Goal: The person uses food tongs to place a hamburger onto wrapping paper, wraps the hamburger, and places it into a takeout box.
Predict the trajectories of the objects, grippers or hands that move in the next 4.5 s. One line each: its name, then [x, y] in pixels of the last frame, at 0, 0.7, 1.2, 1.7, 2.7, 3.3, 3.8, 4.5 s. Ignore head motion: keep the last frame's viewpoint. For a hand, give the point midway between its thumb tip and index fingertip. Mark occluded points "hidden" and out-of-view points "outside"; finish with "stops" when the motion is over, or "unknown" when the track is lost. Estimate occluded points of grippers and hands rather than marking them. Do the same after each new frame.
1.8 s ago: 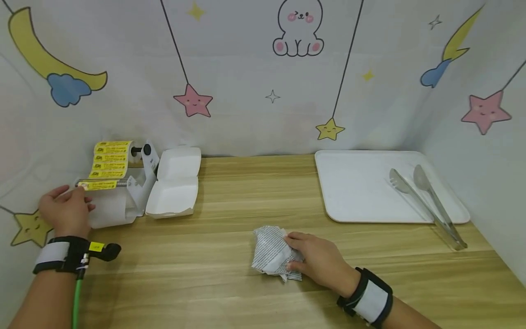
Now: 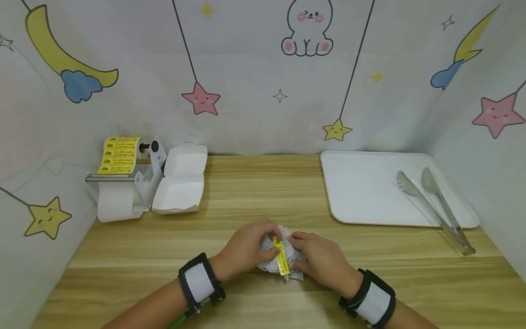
left hand: [276, 243] [276, 237] [277, 253] [273, 257] [273, 250] stops
right hand: [284, 251] [285, 251] [284, 250] [283, 251] [285, 243] [288, 238] [289, 236] [286, 246]

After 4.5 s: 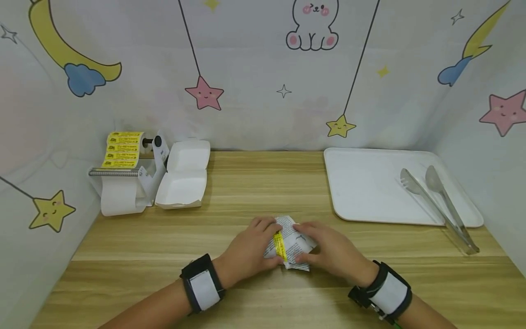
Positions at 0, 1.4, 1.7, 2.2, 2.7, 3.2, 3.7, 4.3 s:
yellow sticker label: [280, 247] [307, 226] stops
paper-wrapped hamburger: [288, 243] [308, 225] [308, 223] [314, 222] stops
clamshell takeout box: [185, 174] [185, 174] [185, 174] [185, 174] [185, 174] [186, 175] [190, 176] [209, 186]
left hand: [278, 243] [277, 228] [259, 221] [203, 197] [170, 195] [168, 203] [175, 211] [189, 226]
right hand: [290, 240] [314, 223] [317, 219] [316, 209] [251, 199] [189, 199] [198, 207] [212, 224]

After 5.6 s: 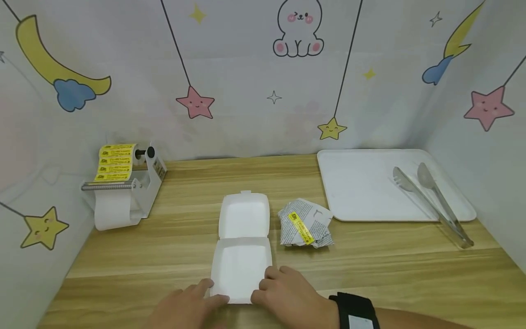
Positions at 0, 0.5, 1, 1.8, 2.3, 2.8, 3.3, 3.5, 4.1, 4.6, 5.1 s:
yellow sticker label: [301, 228] [301, 228] [300, 228] [301, 230] [300, 232] [283, 233] [241, 265] [245, 269] stops
paper-wrapped hamburger: [306, 224] [306, 224] [304, 223] [304, 228] [303, 229] [289, 231] [247, 260] [250, 265] stops
left hand: [224, 311] [236, 257] [285, 221] [288, 227] [288, 226] [273, 228] [234, 258] [236, 264] [236, 266] [236, 266] [236, 261]
right hand: [258, 302] [283, 254] [309, 219] [308, 227] [307, 227] [296, 229] [257, 257] [257, 259] [256, 259] [266, 257] [264, 257]

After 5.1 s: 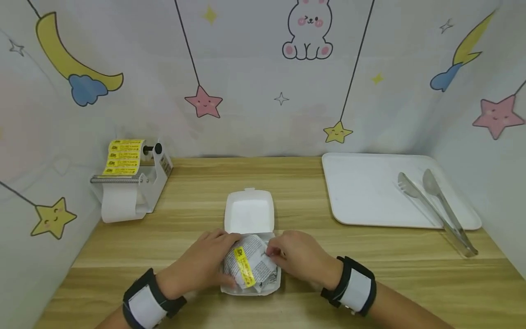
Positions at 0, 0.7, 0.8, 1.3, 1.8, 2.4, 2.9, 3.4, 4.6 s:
clamshell takeout box: [250, 240] [249, 245] [253, 243] [257, 236] [255, 239] [258, 250] [257, 255] [258, 249] [257, 247]
left hand: [238, 259] [225, 230] [229, 229] [230, 213] [229, 206] [235, 215] [240, 251] [244, 251] [248, 253]
right hand: [266, 256] [268, 221] [267, 221] [275, 210] [273, 215] [271, 221] [274, 234] [268, 244] [257, 269]

